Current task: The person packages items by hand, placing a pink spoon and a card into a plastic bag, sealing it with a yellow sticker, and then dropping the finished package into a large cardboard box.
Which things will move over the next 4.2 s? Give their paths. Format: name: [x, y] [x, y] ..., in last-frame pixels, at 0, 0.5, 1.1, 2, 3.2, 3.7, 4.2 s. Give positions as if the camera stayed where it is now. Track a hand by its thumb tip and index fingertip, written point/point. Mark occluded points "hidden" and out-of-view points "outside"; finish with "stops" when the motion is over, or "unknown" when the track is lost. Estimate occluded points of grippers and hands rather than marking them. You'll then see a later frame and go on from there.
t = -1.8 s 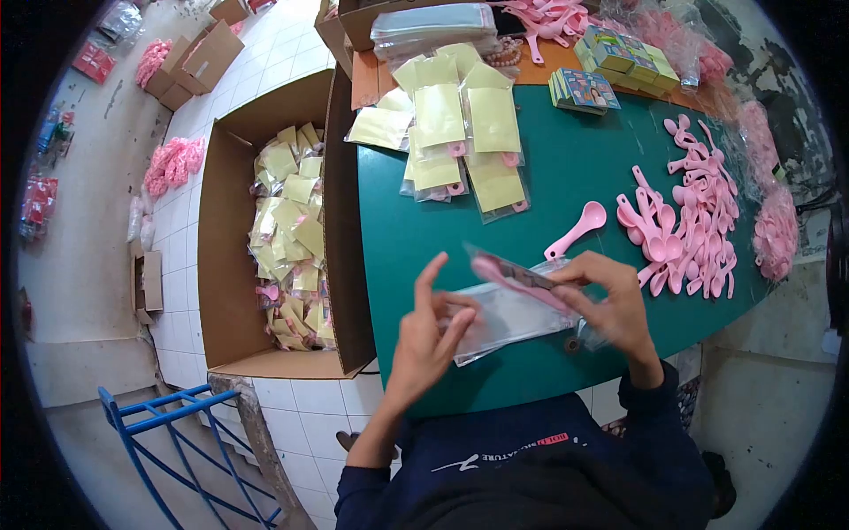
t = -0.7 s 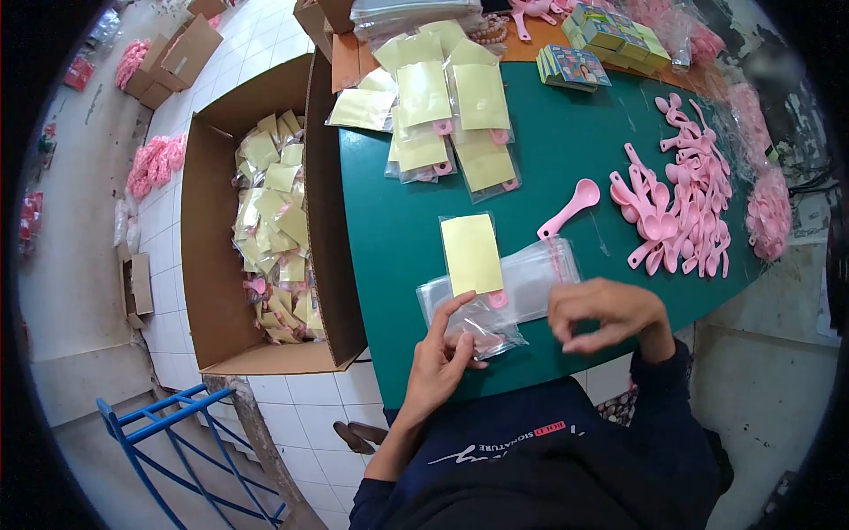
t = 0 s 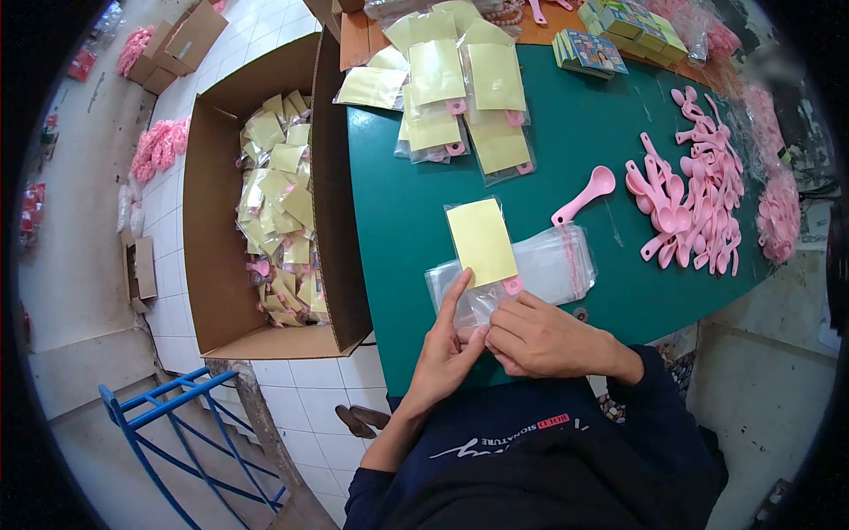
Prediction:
clear bag packed with spoon and card: [483, 253] [480, 261] [487, 276] [484, 275] [459, 108] stops
pink plastic spoon: [585, 195] [585, 195] [585, 195] [585, 195] [578, 178] [584, 181] [583, 195]
clear plastic bag: hidden hidden hidden hidden [519, 260] [511, 227] [510, 230]
left hand: [482, 325]/[460, 271] [480, 330]/[496, 313] [475, 343]/[476, 324] [470, 326]/[467, 316] [538, 249]/[534, 232] [523, 214]/[517, 202] [528, 219]/[526, 194]
right hand: [502, 360]/[499, 342] [634, 219]/[639, 186] [526, 329]/[527, 315] [521, 308]/[521, 296] [586, 189]/[585, 176] [624, 158]/[615, 146] [625, 171]/[638, 165]

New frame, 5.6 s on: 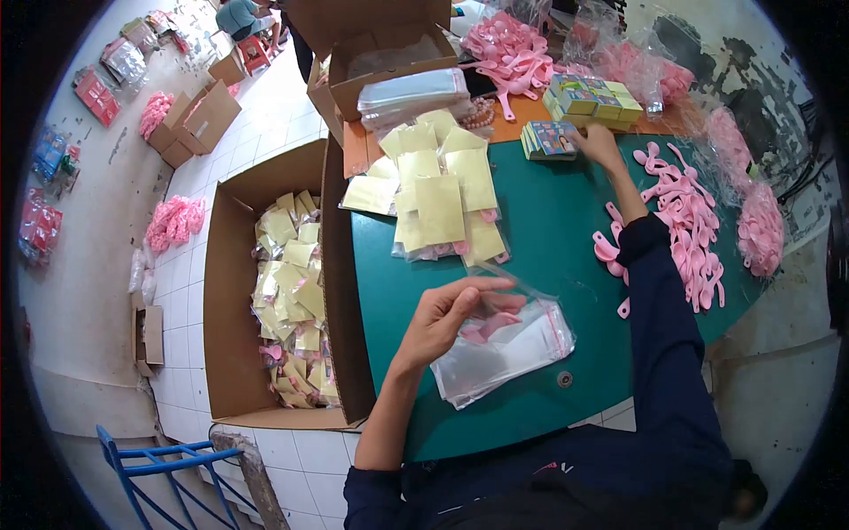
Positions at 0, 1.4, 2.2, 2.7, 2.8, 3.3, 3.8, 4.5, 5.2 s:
pink plastic spoon: [488, 326] [492, 334] [500, 335] [498, 323] [504, 341] [511, 358] [497, 385] [494, 395] [496, 388]
clear plastic bag: [494, 307] [504, 314] [506, 315] [513, 309] [513, 325] [516, 347] [472, 361] stops
picture card with yellow back: [554, 136] [521, 302] [512, 305] [517, 304] [522, 317] [513, 343] [471, 352] [468, 363] [469, 354]
left hand: [476, 288]/[509, 280] [497, 300]/[498, 257] [504, 306]/[494, 255] [472, 332]/[465, 266] [475, 350]/[471, 281] [470, 360]/[448, 297] [468, 416]/[443, 376] [465, 431]/[446, 391] [476, 424]/[486, 413]
right hand: [572, 132]/[579, 134] [540, 290]/[536, 287] [523, 315]/[509, 300] [545, 299]/[551, 294] [545, 312]/[553, 306] [547, 342]/[539, 325] [512, 424]/[507, 410] [487, 443]/[486, 433] [614, 288]/[614, 262]

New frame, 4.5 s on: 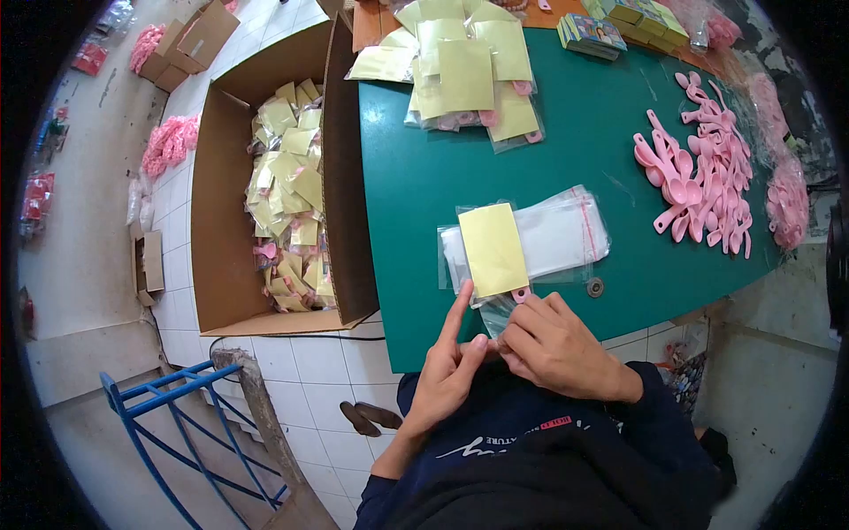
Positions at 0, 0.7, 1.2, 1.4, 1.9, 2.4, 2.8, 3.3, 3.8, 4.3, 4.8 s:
pink plastic spoon: [520, 294] [522, 286] [529, 304] [532, 308] [532, 306] [536, 306] hidden hidden hidden hidden hidden
clear plastic bag: [495, 260] [495, 255] [502, 271] [504, 269] [505, 267] [508, 265] [519, 150] stops
picture card with yellow back: [494, 249] [492, 241] [499, 259] [503, 262] [505, 260] [508, 259] [519, 147] stops
pink plastic spoon: hidden hidden hidden hidden hidden hidden hidden [674, 166] [626, 196] [601, 211] [525, 248]
clear plastic bag: hidden hidden hidden hidden hidden hidden hidden [514, 233] [525, 235] [535, 242] [528, 231]
left hand: [483, 338]/[463, 284] [496, 329]/[508, 317] [503, 347]/[502, 319] [502, 336]/[493, 326] [501, 317]/[486, 305] [502, 312]/[494, 283] [546, 227]/[540, 188] [543, 228]/[538, 213] [544, 227]/[540, 195] [554, 211]/[563, 224] [512, 187]/[541, 195]
right hand: [508, 355]/[509, 341] [663, 191]/[665, 162] [538, 324]/[545, 309] [544, 322]/[552, 308] [544, 296]/[550, 291] [546, 299]/[541, 268] [645, 166]/[647, 137] [670, 156]/[663, 151] [659, 197]/[650, 174] [617, 214]/[623, 177] [608, 23]/[619, 26]

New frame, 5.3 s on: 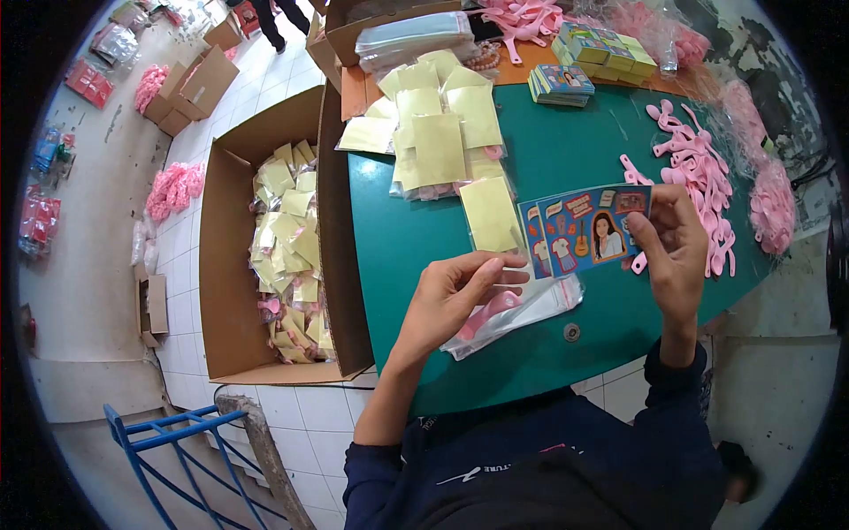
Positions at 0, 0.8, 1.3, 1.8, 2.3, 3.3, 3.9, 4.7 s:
pink plastic spoon: [488, 311] [496, 323] [510, 325] [523, 333] [514, 336] [497, 322] [508, 329] [509, 331]
clear plastic bag: [494, 299] [500, 311] [514, 311] [529, 317] [527, 325] [475, 297] [479, 300] [483, 296]
picture card with yellow back: [596, 228] [620, 228] [561, 286] [551, 303] [526, 317] [473, 284] [478, 290] [480, 283]
picture card with yellow back: [544, 238] [551, 271] [556, 283] stops
left hand: [498, 257]/[517, 263] [510, 268]/[515, 277] [524, 283]/[526, 280] [541, 306]/[545, 255] [479, 343]/[468, 276] [470, 384]/[440, 329] [476, 364]/[452, 313] [467, 360]/[489, 352]
right hand: [626, 218]/[628, 195] [648, 218]/[646, 205] [591, 272]/[583, 254] [551, 311]/[562, 289] [551, 322]/[570, 310] [482, 382]/[484, 364] [499, 393]/[501, 377] [522, 347]/[519, 325]

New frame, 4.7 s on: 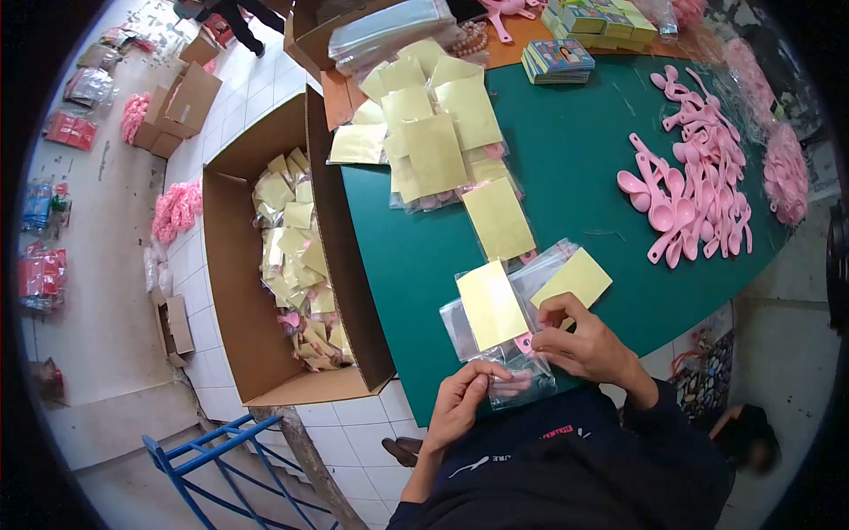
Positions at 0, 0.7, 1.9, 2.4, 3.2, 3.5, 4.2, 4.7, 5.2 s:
clear plastic bag: [499, 223] [499, 223] [497, 208] [453, 137] [454, 146] stops
picture card with yellow back: [499, 220] [499, 220] [495, 204] [452, 134] [453, 143] stops
clear plastic bag: [496, 318] [490, 310] [410, 71] stops
picture card with yellow back: [492, 305] [488, 304] [409, 67] stops
pink plastic spoon: hidden hidden [635, 187] [636, 181] [636, 251] [596, 259] [550, 266] [493, 263] [480, 281]
clear plastic bag: hidden hidden hidden hidden [515, 288] [513, 288] [526, 274] [499, 238] [490, 250]
picture card with yellow back: hidden hidden hidden hidden hidden hidden hidden [555, 51] [551, 85]
left hand: [486, 375]/[507, 365] [491, 364]/[486, 359] [510, 260]/[524, 231] [474, 192]/[481, 174] [525, 267]/[516, 253] [528, 272]/[513, 239] [543, 243]/[541, 215] [478, 214]/[515, 221] [469, 225]/[501, 223]
right hand: [539, 358]/[535, 338] [528, 341]/[530, 337] [632, 215]/[628, 194] [634, 181]/[636, 168] [629, 278]/[629, 242] [607, 263]/[601, 249] [584, 229]/[582, 206] [550, 27]/[556, 34] [579, 76]/[573, 75]

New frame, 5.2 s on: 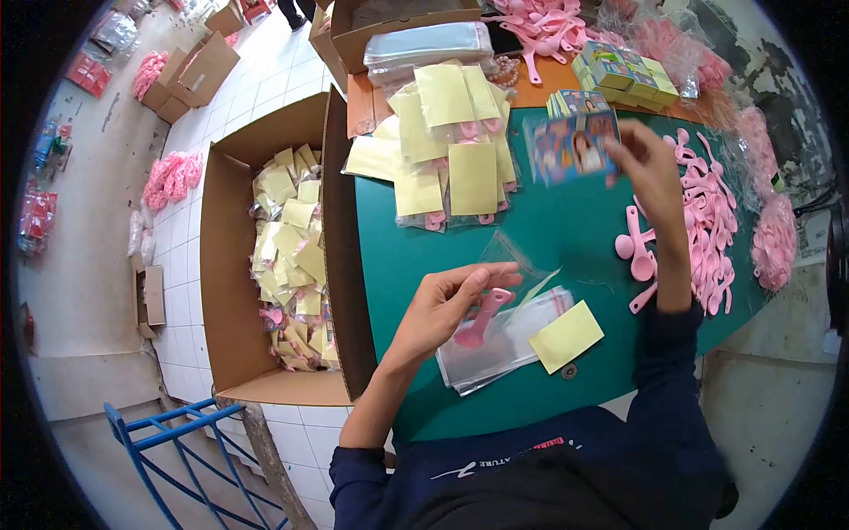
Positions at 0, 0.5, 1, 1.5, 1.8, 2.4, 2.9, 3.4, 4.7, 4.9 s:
pink plastic spoon: [483, 318] [498, 337] [481, 362] [510, 376] [514, 362] [510, 323] [510, 335] [508, 335] [509, 354] [509, 353]
clear plastic bag: [497, 291] [504, 330] [502, 350] [520, 366] [526, 352] [493, 300] [493, 310] [492, 309] [484, 322] [484, 321]
picture card with yellow back: [578, 144] [564, 291] [542, 329] [523, 356] [521, 347] [493, 282] [493, 295] [492, 293] [483, 315] [483, 314]
picture card with yellow back: [547, 150] [572, 304] [575, 346] [571, 324] stops
left hand: [484, 266]/[509, 267] [514, 301]/[517, 322] [498, 326]/[495, 336] [530, 364]/[523, 290] [484, 366]/[483, 290] [476, 365]/[455, 318] [481, 374]/[464, 325] [480, 357]/[487, 333] [484, 374]/[479, 369] [482, 368]/[475, 367]
right hand: [606, 142]/[600, 138] [607, 270]/[602, 259] [595, 312]/[591, 292] [543, 362]/[555, 346] [551, 354]/[569, 345] [514, 384]/[513, 360] [498, 386]/[502, 374] [650, 327]/[634, 312] [518, 357]/[519, 352] [519, 350]/[522, 345]

